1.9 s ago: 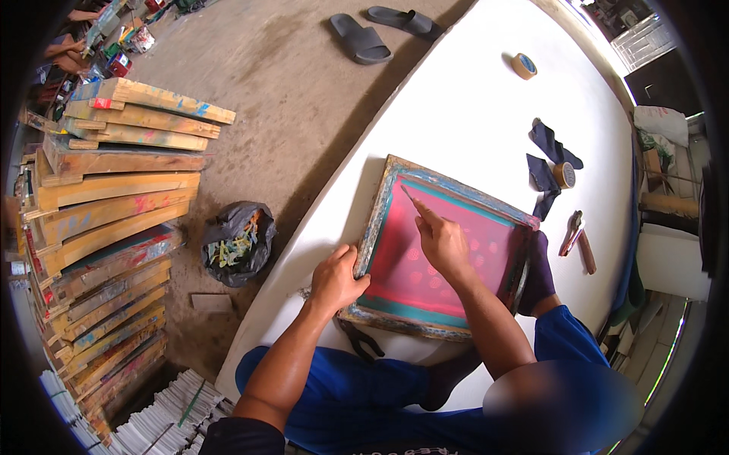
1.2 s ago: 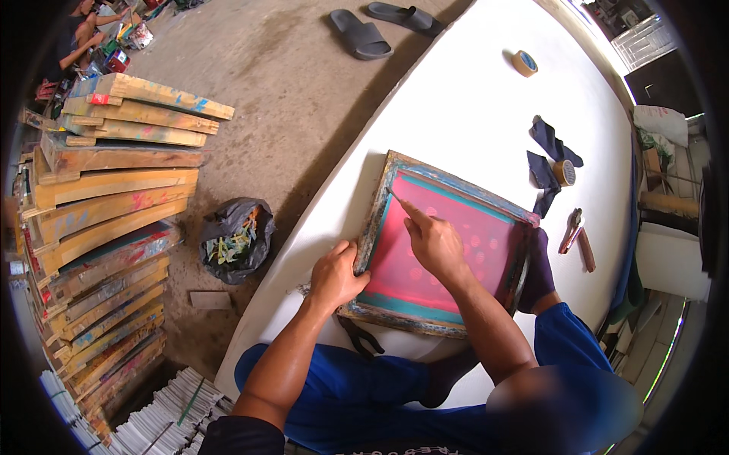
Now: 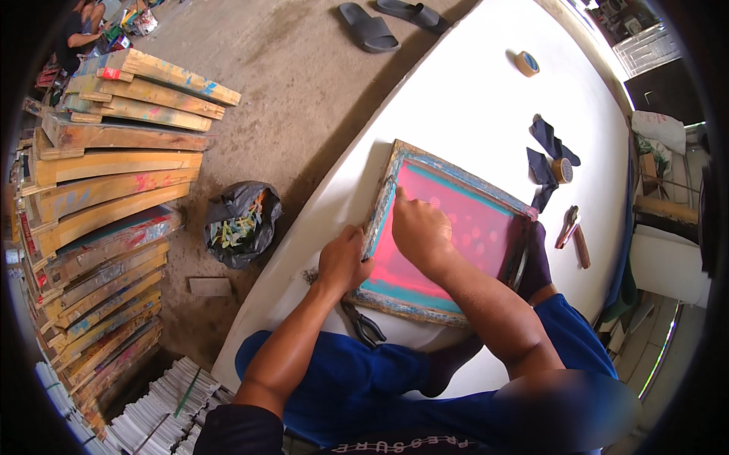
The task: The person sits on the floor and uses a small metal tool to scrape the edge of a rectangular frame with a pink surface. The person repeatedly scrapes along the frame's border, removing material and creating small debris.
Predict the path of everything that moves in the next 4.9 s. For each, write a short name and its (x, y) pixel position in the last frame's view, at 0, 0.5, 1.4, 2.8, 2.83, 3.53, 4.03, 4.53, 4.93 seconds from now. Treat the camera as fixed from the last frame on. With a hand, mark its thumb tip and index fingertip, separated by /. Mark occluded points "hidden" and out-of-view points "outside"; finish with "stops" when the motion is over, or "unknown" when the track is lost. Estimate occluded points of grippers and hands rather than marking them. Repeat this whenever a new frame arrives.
left hand: (369, 260)/(361, 231) (371, 256)/(364, 233) (368, 259)/(362, 228) (370, 262)/(359, 247) (370, 262)/(359, 246) (370, 257)/(364, 230) (368, 258)/(363, 228) (371, 254)/(366, 234) (369, 258)/(361, 234)

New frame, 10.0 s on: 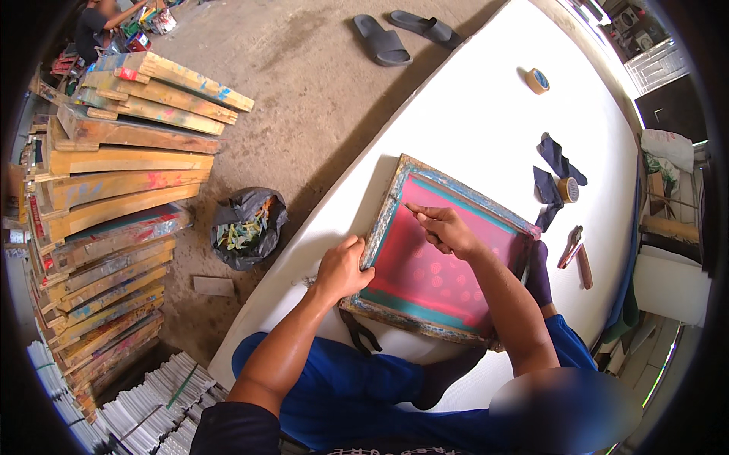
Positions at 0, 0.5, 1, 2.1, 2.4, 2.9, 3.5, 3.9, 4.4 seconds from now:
small metal scraping tool: (413, 212) (416, 207) (415, 204) (413, 202) (414, 211) (365, 235) (333, 237) (406, 219) (406, 214)
left hand: (373, 269)/(362, 250) (372, 269)/(362, 252) (373, 268)/(363, 251) (373, 269)/(364, 250) (376, 256)/(362, 239) (348, 220)/(352, 219) (266, 226)/(260, 230) (365, 253)/(343, 232) (376, 269)/(363, 240)
right hand: (420, 219)/(411, 206) (428, 217)/(418, 201) (426, 220)/(419, 202) (429, 219)/(415, 198) (425, 231)/(419, 210) (379, 255)/(369, 233) (351, 259)/(339, 235) (414, 243)/(410, 220) (415, 236)/(410, 216)

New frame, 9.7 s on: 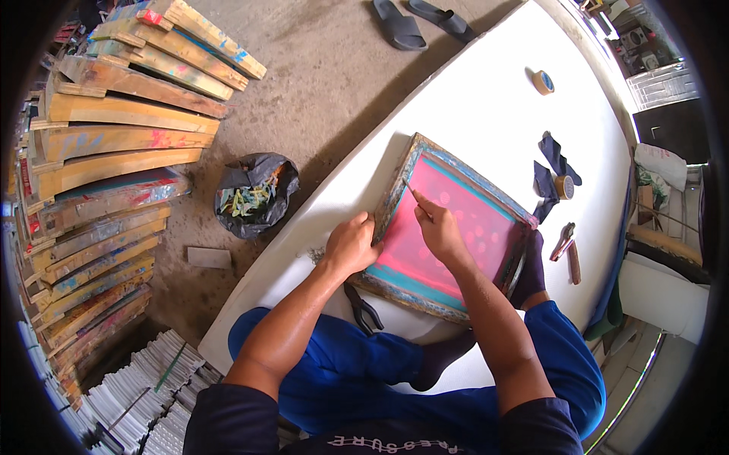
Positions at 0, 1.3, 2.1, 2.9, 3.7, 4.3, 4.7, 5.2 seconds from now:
right hand: (415, 209)/(414, 194) (423, 208)/(418, 189) (426, 208)/(420, 191) (424, 206)/(417, 189) (426, 199)/(415, 188) (421, 222)/(415, 202) (422, 221)/(413, 199) (417, 218)/(413, 201)

